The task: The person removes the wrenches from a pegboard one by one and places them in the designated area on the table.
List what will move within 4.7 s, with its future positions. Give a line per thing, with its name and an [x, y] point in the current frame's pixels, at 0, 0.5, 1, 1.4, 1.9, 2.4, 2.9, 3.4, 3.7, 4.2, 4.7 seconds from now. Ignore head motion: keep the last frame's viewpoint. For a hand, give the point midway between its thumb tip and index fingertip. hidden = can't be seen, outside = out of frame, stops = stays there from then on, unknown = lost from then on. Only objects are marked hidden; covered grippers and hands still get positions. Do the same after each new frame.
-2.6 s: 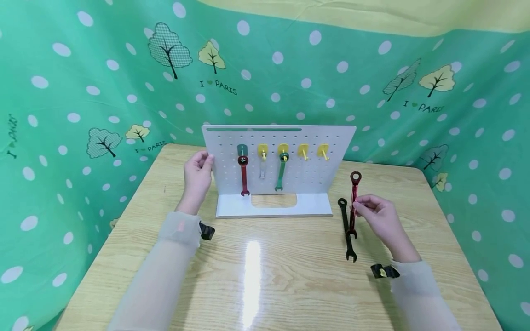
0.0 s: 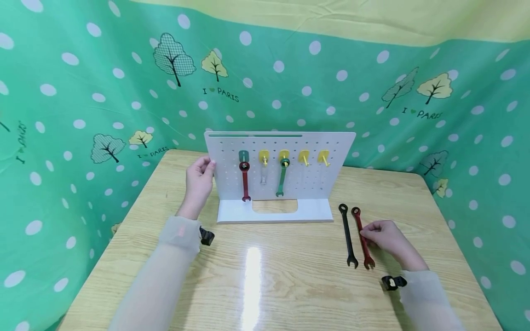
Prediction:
right hand: [361, 235] [363, 235] [364, 236] [364, 236] [363, 231] [354, 224] [347, 223] [340, 221] [335, 221] [323, 218] [314, 213]

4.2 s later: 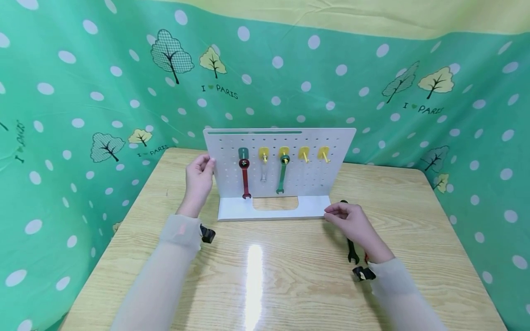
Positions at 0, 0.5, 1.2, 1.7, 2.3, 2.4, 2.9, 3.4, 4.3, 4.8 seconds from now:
right hand: [323, 215] [314, 210] [303, 201] [296, 194] [292, 190] [291, 189] [288, 186] [286, 181] [281, 175] [279, 174]

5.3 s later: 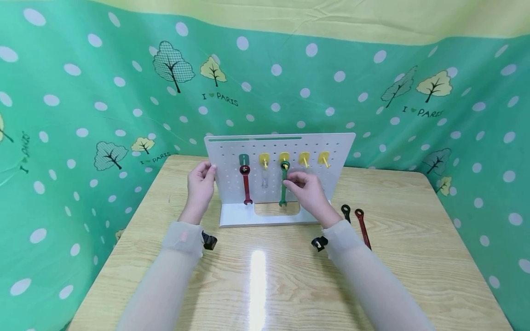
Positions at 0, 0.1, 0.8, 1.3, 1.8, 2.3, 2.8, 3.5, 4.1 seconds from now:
green combination wrench: [284, 184] [284, 185] [286, 190] [288, 193] stops

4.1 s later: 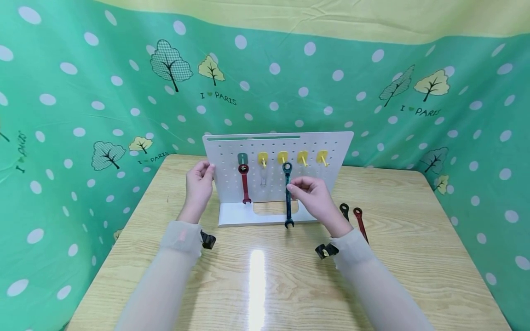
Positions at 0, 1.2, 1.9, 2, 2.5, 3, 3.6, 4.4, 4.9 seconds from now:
green combination wrench: [288, 195] [295, 199] [301, 200] [302, 201] [306, 203] [312, 205] [318, 209] [327, 212] [331, 214]
right hand: [286, 187] [292, 191] [299, 194] [300, 194] [304, 196] [309, 199] [316, 202] [325, 204] [330, 207]

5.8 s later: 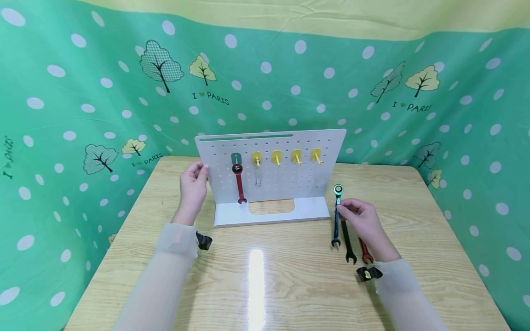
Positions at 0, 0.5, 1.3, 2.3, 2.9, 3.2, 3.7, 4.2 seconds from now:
green combination wrench: [337, 215] [344, 219] [359, 225] [374, 230] stops
right hand: [336, 207] [343, 209] [358, 215] [373, 219] [374, 221] [373, 221] stops

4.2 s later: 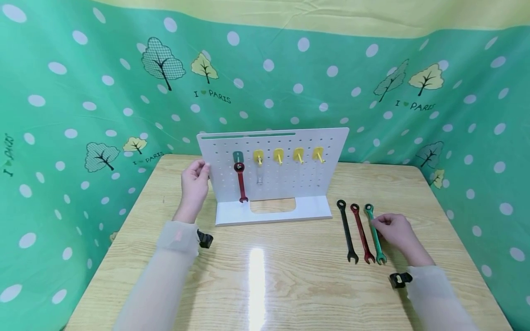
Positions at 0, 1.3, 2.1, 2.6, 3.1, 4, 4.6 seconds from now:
right hand: [372, 224] [377, 227] [349, 210] [328, 206] [314, 205] [295, 199] [284, 192]

